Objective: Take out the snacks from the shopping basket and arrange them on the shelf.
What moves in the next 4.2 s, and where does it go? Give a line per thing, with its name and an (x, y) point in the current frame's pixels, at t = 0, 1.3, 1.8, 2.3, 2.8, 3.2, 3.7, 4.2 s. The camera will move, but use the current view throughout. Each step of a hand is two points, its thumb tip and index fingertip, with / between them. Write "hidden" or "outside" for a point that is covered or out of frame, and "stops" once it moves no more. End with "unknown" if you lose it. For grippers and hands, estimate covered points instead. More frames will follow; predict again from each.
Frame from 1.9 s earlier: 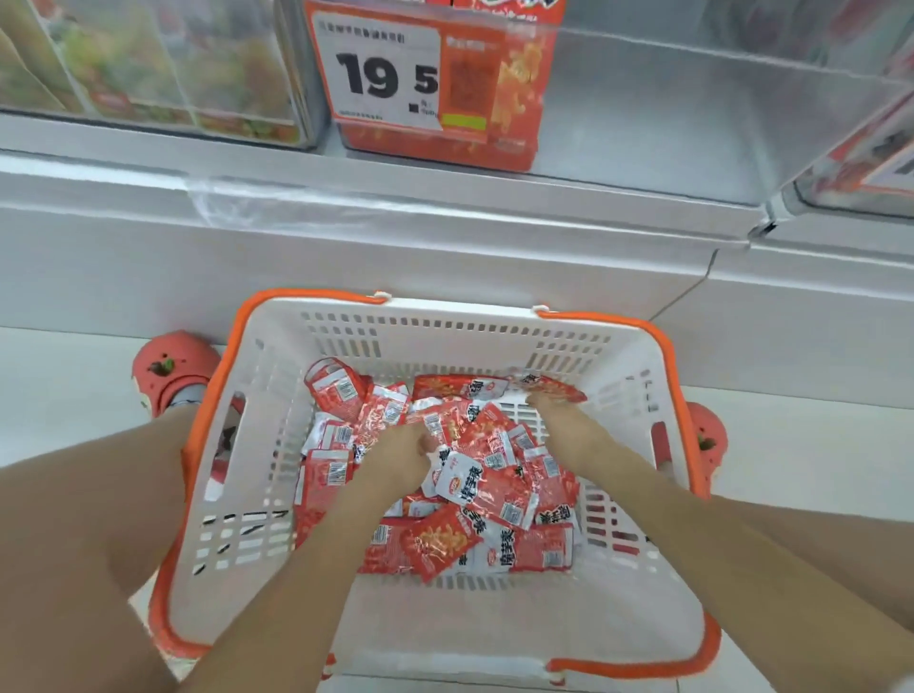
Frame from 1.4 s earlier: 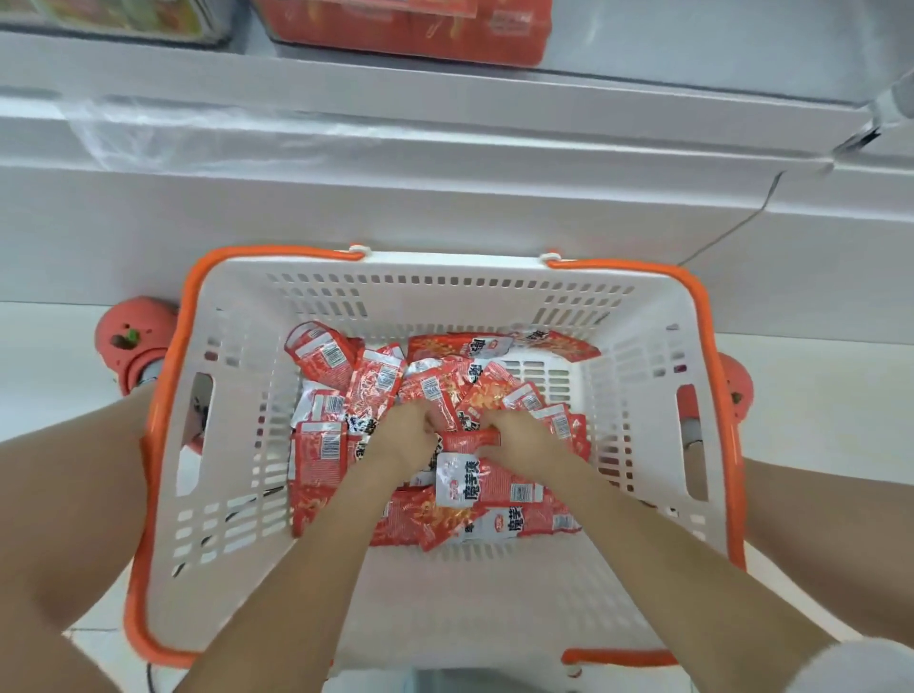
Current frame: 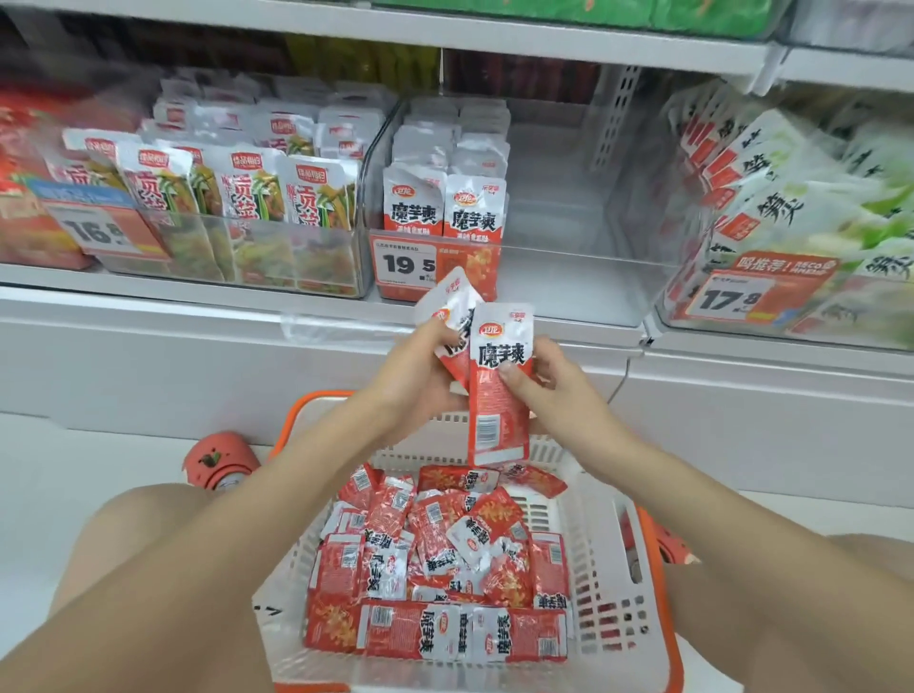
bunch of red and white snack packets: (486, 369) (491, 331) (498, 341) (504, 149) (475, 234) stops
left hand: (459, 334)/(492, 328) (513, 392)/(456, 314) (482, 368)/(480, 354) (405, 292)/(427, 277) (413, 309)/(435, 294) (437, 425)/(452, 417) (398, 525)/(412, 512) (389, 526)/(393, 507)
right hand: (497, 365)/(498, 353) (491, 332)/(492, 305) (500, 325)/(510, 301) (504, 157)/(517, 122) (473, 244)/(496, 238) (486, 362)/(488, 351) (491, 542)/(468, 498) (451, 520)/(444, 489)

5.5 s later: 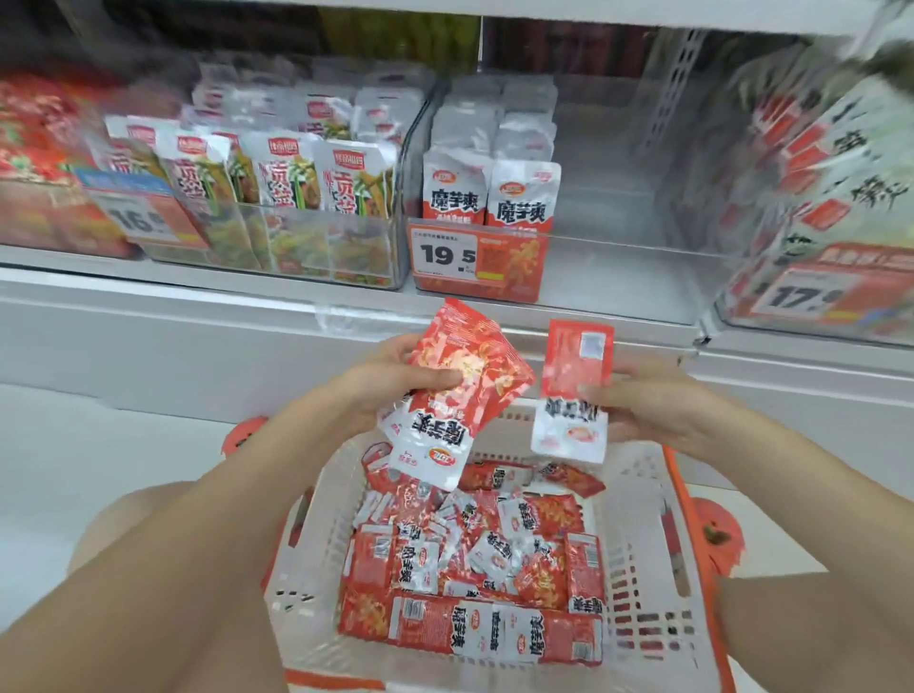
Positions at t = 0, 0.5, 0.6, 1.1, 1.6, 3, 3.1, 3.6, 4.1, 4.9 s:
bunch of red and white snack packets: (454, 389) (476, 398) (477, 389) (482, 435) (509, 355) (518, 351) (516, 357) (518, 310) (626, 138) (577, 133)
red and white snack packet: (574, 390) (498, 536) stops
left hand: (462, 383)/(458, 353) (495, 395)/(490, 350) (497, 415)/(501, 376) (482, 467)/(496, 448) (506, 378)/(510, 349) (541, 446)/(541, 413) (537, 443)/(546, 417) (550, 380)/(544, 358) (488, 250)/(490, 228) (490, 245)/(490, 232)
right hand: (569, 395)/(558, 378) (490, 397)/(499, 366) (500, 390)/(509, 365) (509, 454)/(491, 386) (488, 389)/(499, 361) (489, 326)/(507, 292) (540, 293)/(526, 273) (514, 331)/(512, 307) (611, 155)/(616, 136) (570, 157)/(585, 149)

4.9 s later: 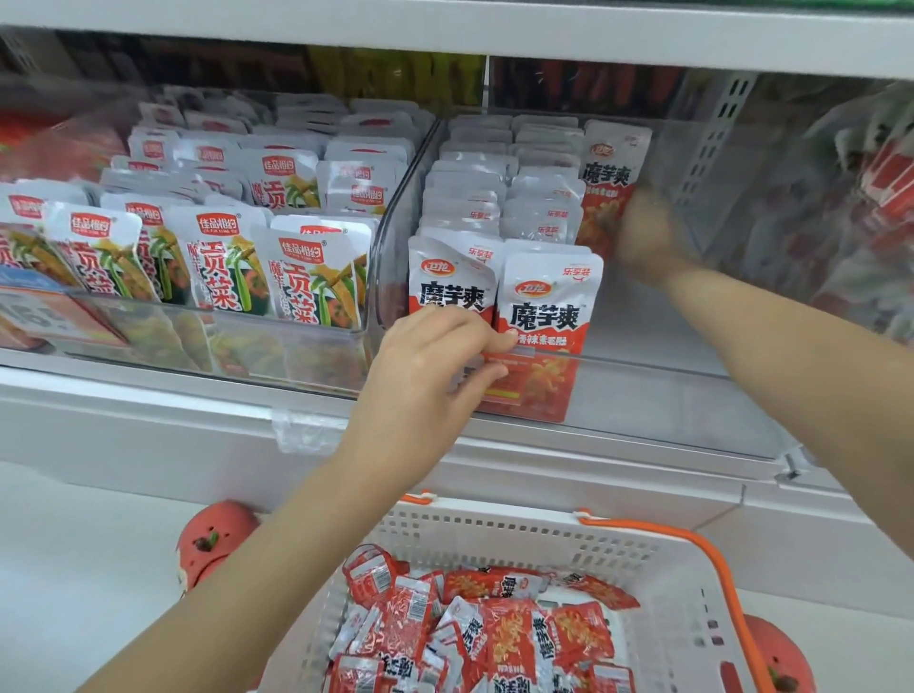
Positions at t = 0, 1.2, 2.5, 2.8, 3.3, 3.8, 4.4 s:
bunch of red and white snack packets: (608, 186) (629, 215) stops
bunch of red and white snack packets: hidden hidden (530, 651) (562, 636) (559, 633) (560, 628) (523, 557)
left hand: (502, 363)/(501, 344) outside/(415, 668) (512, 592)/(488, 554) (524, 623)/(532, 625) (522, 631)/(535, 633) (509, 577)/(517, 596) (448, 505)/(471, 488)
right hand: (599, 214)/(616, 202) outside/(512, 670) (528, 582)/(523, 579) (559, 549)/(557, 531) (579, 551)/(569, 539) (595, 523)/(570, 506) (561, 592)/(572, 587)

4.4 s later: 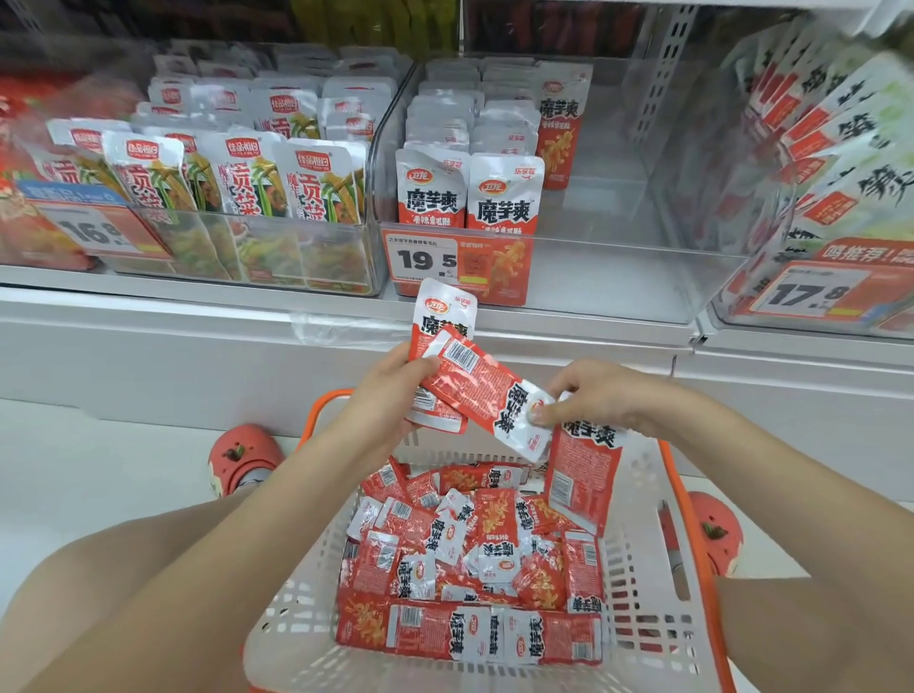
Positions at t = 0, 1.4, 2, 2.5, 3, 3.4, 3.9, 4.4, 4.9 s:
bunch of red and white snack packets: (493, 397) (494, 382) (514, 389) (521, 350) (498, 336) (639, 160) (568, 123) (563, 127) (561, 135)
left hand: (435, 363)/(452, 350) (475, 398)/(473, 349) (546, 428)/(547, 401) (548, 446)/(468, 317) (513, 415)/(520, 384) (458, 320)/(456, 281) (446, 297)/(445, 272) (455, 302)/(448, 272) (452, 325)/(453, 300)
right hand: (520, 416)/(531, 421) (530, 317)/(541, 331) (499, 300)/(527, 268) (498, 360)/(500, 339) (485, 367)/(486, 325) (616, 192)/(622, 166) (556, 152)/(560, 134) (549, 149)/(573, 138) (580, 126)/(605, 103)

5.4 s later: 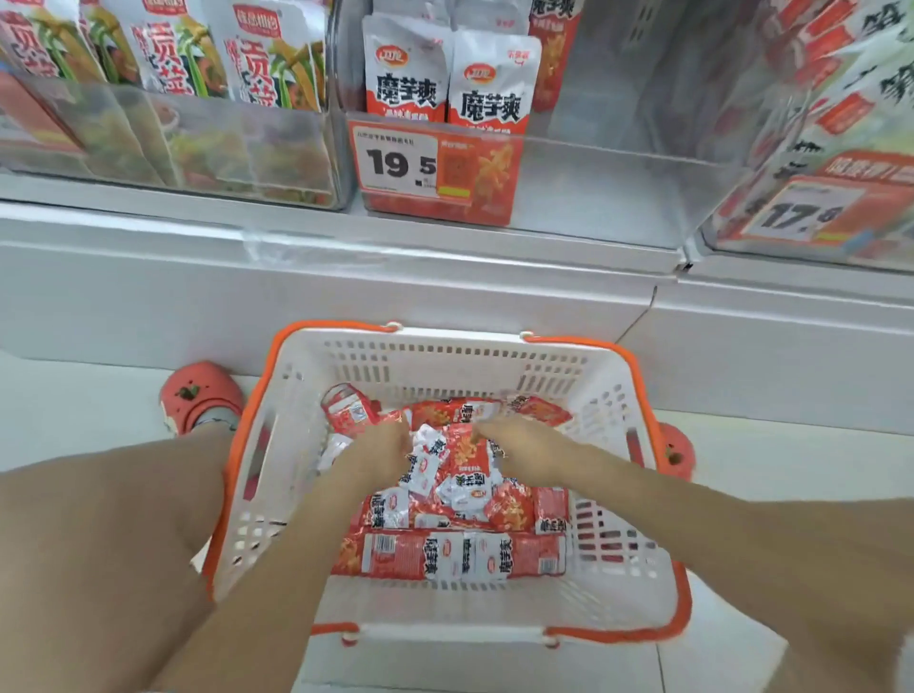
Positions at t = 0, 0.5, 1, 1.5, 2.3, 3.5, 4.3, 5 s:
bunch of red and white snack packets: (414, 554) (414, 554) (419, 538) (434, 509) (465, 321) (610, 6) (552, 27) (558, 67)
left hand: (395, 458)/(404, 453) (367, 502)/(380, 489) (415, 525)/(404, 530) (420, 498)/(419, 470) (476, 332)/(492, 340) (421, 225)/(420, 183) (430, 238)/(433, 188) (439, 422)/(439, 398)
right hand: (496, 453)/(473, 433) (433, 565)/(443, 522) (446, 536)/(439, 524) (438, 510)/(435, 478) (471, 313)/(459, 276) (596, 21)/outside (538, 58)/(583, 23) (480, 375)/(480, 358)

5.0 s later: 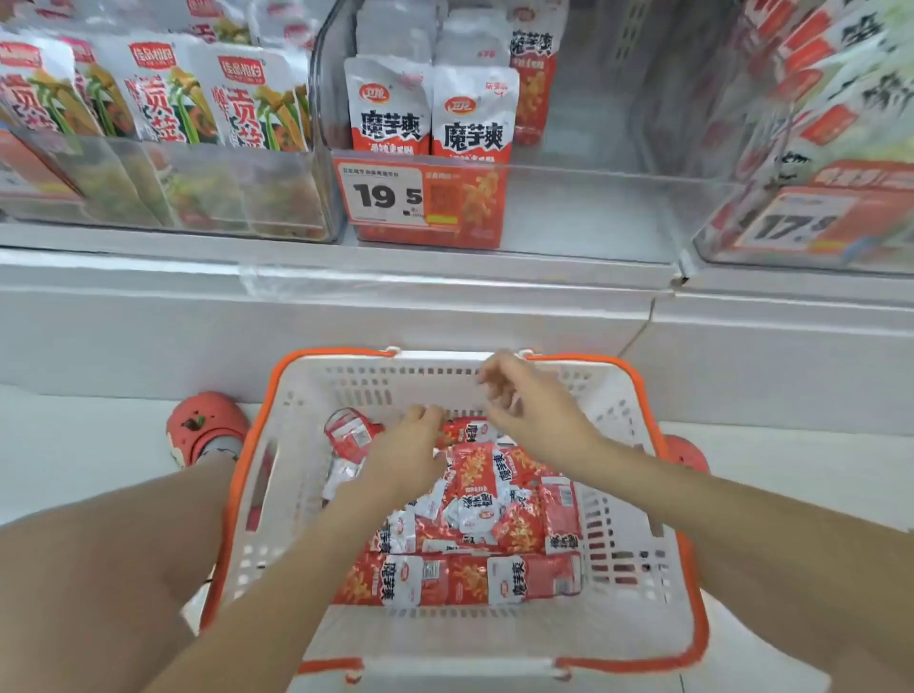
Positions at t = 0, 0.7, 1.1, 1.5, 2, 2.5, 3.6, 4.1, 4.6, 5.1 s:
bunch of red and white snack packets: hidden hidden (442, 557) (486, 526) (505, 452) (502, 427) (490, 411) (493, 404) (486, 403) (478, 404)
left hand: (441, 448)/(441, 423) (401, 544)/(408, 525) (410, 547)/(419, 534) (447, 526)/(450, 484) (480, 476)/(480, 438) (444, 473)/(445, 466) (476, 449)/(466, 421) (453, 441)/(447, 411) (446, 399)/(461, 408) (420, 377)/(459, 399)
right hand: (479, 400)/(477, 383) (469, 582)/(463, 550) (479, 596)/(474, 585) (500, 532)/(483, 498) (515, 439)/(500, 419) (515, 406)/(506, 384) (510, 397)/(501, 365) (518, 389)/(511, 359) (515, 392)/(506, 365) (498, 396)/(487, 366)

